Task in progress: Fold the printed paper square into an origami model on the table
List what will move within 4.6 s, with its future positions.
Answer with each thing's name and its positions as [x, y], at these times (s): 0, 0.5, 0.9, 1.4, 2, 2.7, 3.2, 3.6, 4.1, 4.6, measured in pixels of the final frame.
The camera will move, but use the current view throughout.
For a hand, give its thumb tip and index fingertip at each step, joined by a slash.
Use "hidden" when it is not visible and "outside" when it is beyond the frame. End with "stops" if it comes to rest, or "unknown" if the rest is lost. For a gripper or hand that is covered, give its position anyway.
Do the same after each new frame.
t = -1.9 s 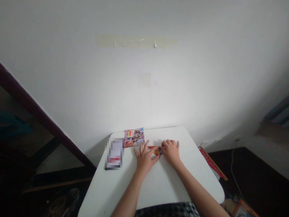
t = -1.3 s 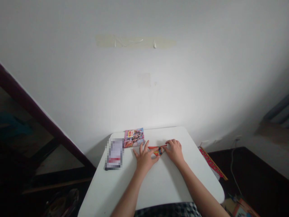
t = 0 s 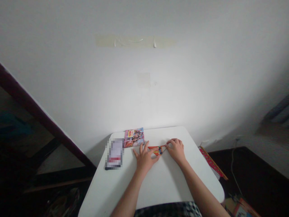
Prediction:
right hand: [167, 145]/[167, 144] [167, 145]/[167, 144] [168, 145]/[167, 145] [168, 144]/[167, 144] [170, 144]/[167, 144] [168, 144]/[168, 143] [167, 146]/[167, 143] [164, 149]/[165, 144] [166, 148]/[165, 144] [163, 151]/[164, 145]

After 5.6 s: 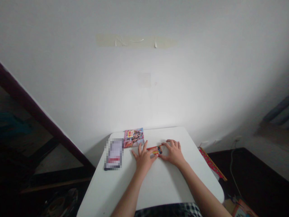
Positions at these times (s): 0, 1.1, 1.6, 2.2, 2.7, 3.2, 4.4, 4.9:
right hand: [161, 155]/[162, 144] [165, 147]/[165, 143] [163, 153]/[165, 143] [161, 156]/[164, 144] [161, 154]/[163, 144] [165, 147]/[165, 143] [163, 147]/[161, 144] [160, 153]/[158, 147]

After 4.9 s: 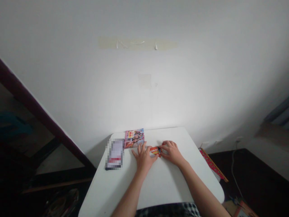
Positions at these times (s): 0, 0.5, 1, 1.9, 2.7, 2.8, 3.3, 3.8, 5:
left hand: [156, 156]/[152, 149] [149, 151]/[148, 146] [145, 149]/[142, 140] [149, 150]/[149, 149] [152, 151]/[149, 148] [152, 152]/[149, 148] [154, 154]/[149, 148] stops
right hand: [160, 154]/[158, 147] [161, 154]/[158, 147] [161, 153]/[158, 147] [165, 147]/[164, 145] [167, 147]/[165, 145] [167, 147]/[165, 146] [163, 151]/[164, 146] [163, 149]/[163, 146] [160, 154]/[163, 146]

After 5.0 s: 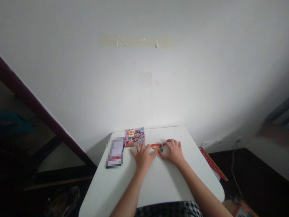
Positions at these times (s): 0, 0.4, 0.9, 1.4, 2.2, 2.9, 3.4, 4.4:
left hand: [155, 152]/[151, 148] [154, 152]/[149, 144] [149, 149]/[149, 146] [149, 149]/[148, 147] [147, 149]/[148, 148] [149, 150]/[149, 150] [151, 151]/[149, 149] [155, 154]/[149, 149]
right hand: [161, 153]/[163, 145] [164, 147]/[164, 144] [167, 146]/[165, 144] [167, 146]/[166, 142] [168, 146]/[166, 145] [167, 147]/[165, 146] [167, 147]/[165, 146] [163, 149]/[163, 145]

